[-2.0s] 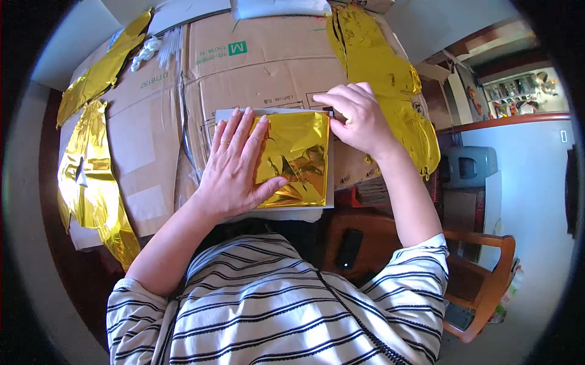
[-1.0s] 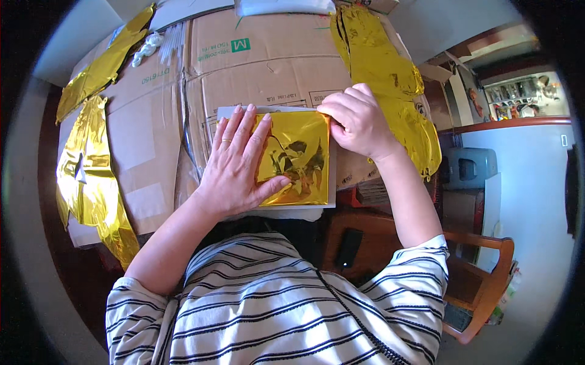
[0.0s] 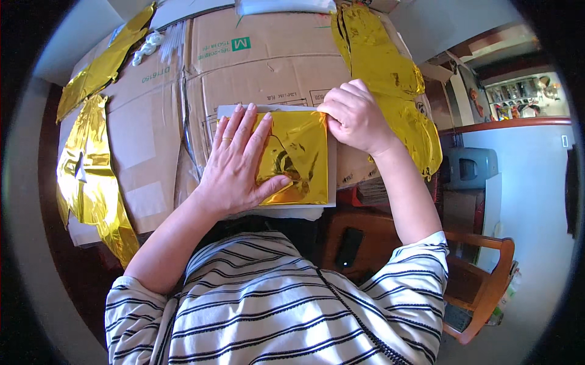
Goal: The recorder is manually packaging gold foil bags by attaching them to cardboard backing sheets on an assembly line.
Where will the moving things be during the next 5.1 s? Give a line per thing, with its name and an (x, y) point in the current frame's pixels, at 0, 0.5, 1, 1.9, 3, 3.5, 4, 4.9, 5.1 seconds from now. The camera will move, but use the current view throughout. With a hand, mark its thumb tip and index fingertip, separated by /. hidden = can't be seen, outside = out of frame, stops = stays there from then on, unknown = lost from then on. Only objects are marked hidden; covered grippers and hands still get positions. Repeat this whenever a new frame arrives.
gold foil letter balloon: (282, 158) (282, 157) (282, 158) (282, 158) (282, 158) (280, 158) (281, 160) (281, 156) (296, 159)
right hand: (327, 113)/(328, 112) (326, 113)/(328, 112) (325, 112)/(329, 113) (325, 108)/(332, 110) (326, 115)/(331, 111) (313, 118)/(319, 103) (317, 126)/(323, 119) (324, 120)/(325, 133) (324, 120)/(323, 131)

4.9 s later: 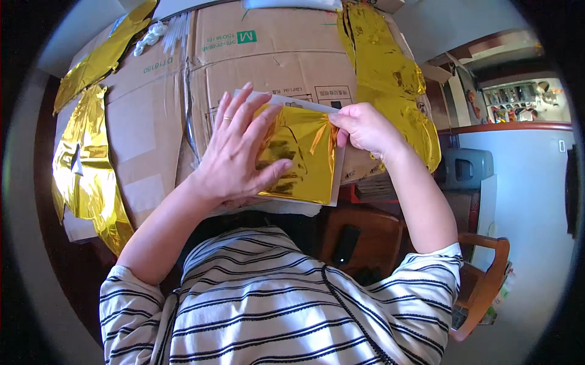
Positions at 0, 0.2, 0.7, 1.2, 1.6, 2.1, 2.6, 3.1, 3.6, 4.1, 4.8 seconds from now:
gold foil letter balloon: (285, 151) (299, 154) (302, 152) (300, 152) (296, 150) (292, 144) (272, 162) (271, 161) (275, 162) (271, 169) (269, 155)
grey cardboard backing sheet: (283, 151) (283, 151) (284, 150) (284, 150) (285, 151) (277, 151) (271, 162) (273, 161) (271, 164) (270, 168) (272, 185)
left hand: (286, 162)/(276, 105) (304, 167)/(307, 113) (304, 163)/(305, 111) (304, 164)/(305, 108) (298, 158)/(305, 106) (282, 197)/(299, 155) (240, 214)/(255, 169) (232, 208)/(242, 198) (268, 215)/(289, 170) (235, 210)/(256, 187) (239, 184)/(250, 163)
right hand: (328, 116)/(328, 129) (328, 116)/(327, 127) (345, 120)/(339, 110) (338, 117)/(337, 113) (350, 122)/(352, 116) (331, 195)/(319, 193) (329, 198)/(318, 196) (334, 196)/(323, 187) (328, 201)/(319, 194) (330, 203)/(320, 197) (324, 208)/(317, 201)

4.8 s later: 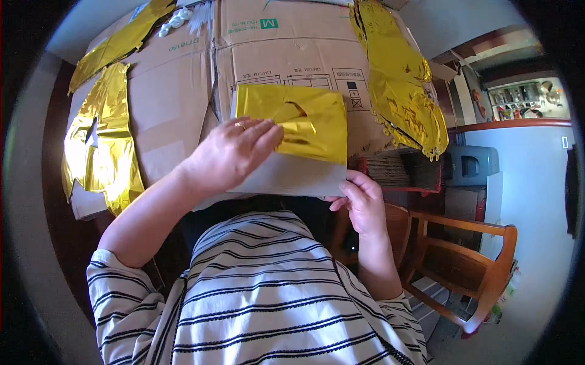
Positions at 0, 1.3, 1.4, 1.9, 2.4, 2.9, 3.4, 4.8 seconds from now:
gold foil letter balloon: (292, 122) (268, 78) (267, 77) (266, 76) (264, 94) (268, 97) (283, 152) (282, 138)
grey cardboard backing sheet: (291, 159) (377, 88) (379, 105) (297, 127) (271, 126) (275, 124) (281, 174) (282, 165)
small white ribbon coil: hidden (376, 55) (349, 57) (342, 47) stops
left hand: (262, 149)/(274, 129) (233, 93)/(246, 77) (232, 91)/(244, 75) (241, 98)/(250, 82) (227, 119)/(219, 83) (230, 132)/(217, 93) (231, 199)/(209, 161) (264, 150)/(258, 105)
right hand: (341, 181)/(334, 174) (431, 137)/(425, 129) (434, 139)/(427, 132) (364, 149)/(355, 145) (332, 126)/(322, 138) (325, 122)/(330, 129) (330, 195)/(323, 189) (345, 173)/(354, 167)

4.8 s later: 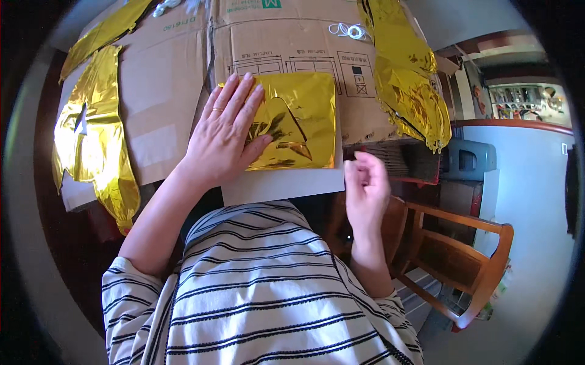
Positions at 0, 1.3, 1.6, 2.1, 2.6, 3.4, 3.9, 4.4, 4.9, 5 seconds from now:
gold foil letter balloon: (282, 121) (283, 119) (283, 119) (283, 117) (284, 116) (274, 99) (277, 122) (273, 123) (269, 125) (268, 125)
right hand: (348, 161)/(357, 155) (332, 145)/(333, 150) (332, 142)/(333, 144) (333, 147)/(340, 137) (337, 151)/(355, 148) (333, 151)/(352, 137) (328, 152)/(348, 137) (328, 153)/(345, 140) (329, 153)/(339, 134) (329, 153)/(338, 134)

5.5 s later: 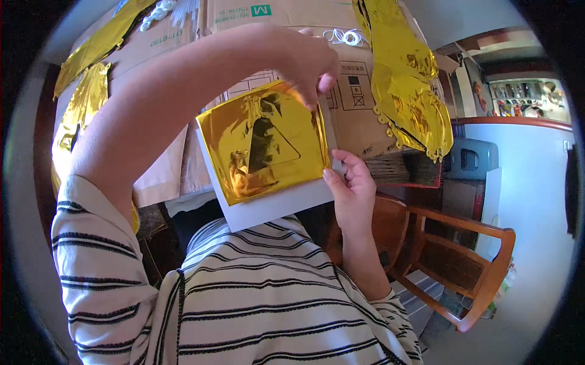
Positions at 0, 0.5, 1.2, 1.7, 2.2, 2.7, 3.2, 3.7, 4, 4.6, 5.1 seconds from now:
gold foil letter balloon: (266, 141) (265, 138) (260, 137) (265, 140) (265, 155) (254, 195) (253, 218) (268, 238) (256, 254) (250, 242) (254, 239)
grey cardboard backing sheet: (268, 160) (268, 158) (264, 157) (266, 158) (267, 180) (253, 221) (252, 243) (264, 261) (254, 277) (253, 265) (252, 264)
left hand: (305, 107)/(313, 89) (304, 118)/(312, 107) (300, 111)/(305, 101) (284, 89)/(302, 53) (195, 217)/(192, 203) (214, 227)/(220, 205) (213, 257)/(218, 231) (226, 267)/(237, 244) (219, 273)/(225, 250) (219, 271)/(227, 249) (218, 266)/(227, 240)
right hand: (326, 170)/(333, 151) (325, 167)/(334, 148) (321, 168)/(337, 154) (319, 168)/(340, 150) (320, 188)/(324, 167) (318, 231)/(315, 206) (305, 264)/(297, 237) (333, 224)/(312, 218) (300, 246)/(282, 228) (299, 226)/(300, 221) (318, 216)/(313, 210)

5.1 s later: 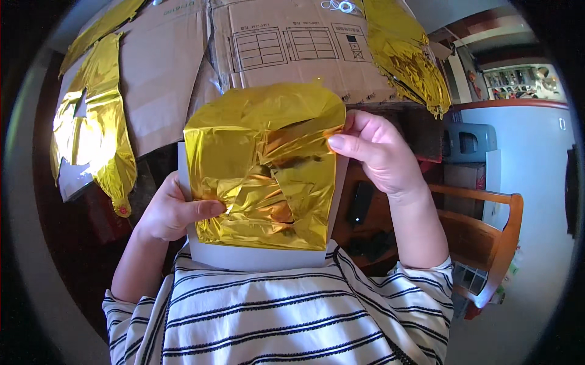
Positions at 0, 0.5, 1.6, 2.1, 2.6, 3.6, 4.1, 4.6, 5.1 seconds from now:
gold foil letter balloon: (263, 169) (255, 162) (251, 168) (252, 151) (250, 8) (260, 39) stops
grey cardboard backing sheet: (260, 206) (253, 200) (255, 209) (253, 186) (256, 58) (264, 72) stops
left hand: (220, 208)/(231, 180) (214, 200)/(221, 170) (212, 235)/(206, 173) (207, 214)/(182, 135) (211, 66)/(201, 12) (268, 80)/(256, 36) (268, 84)/(264, 41) (305, 112)/(324, 78) (307, 115)/(325, 79)
right hand: (332, 136)/(325, 134) (309, 213)/(322, 147) (308, 228)/(298, 198) (318, 202)/(312, 170) (318, 57)/(313, 27) (299, 18)/(318, 27) (297, 18)/(299, 19) (294, 19)/(297, 19) (291, 17)/(299, 17)

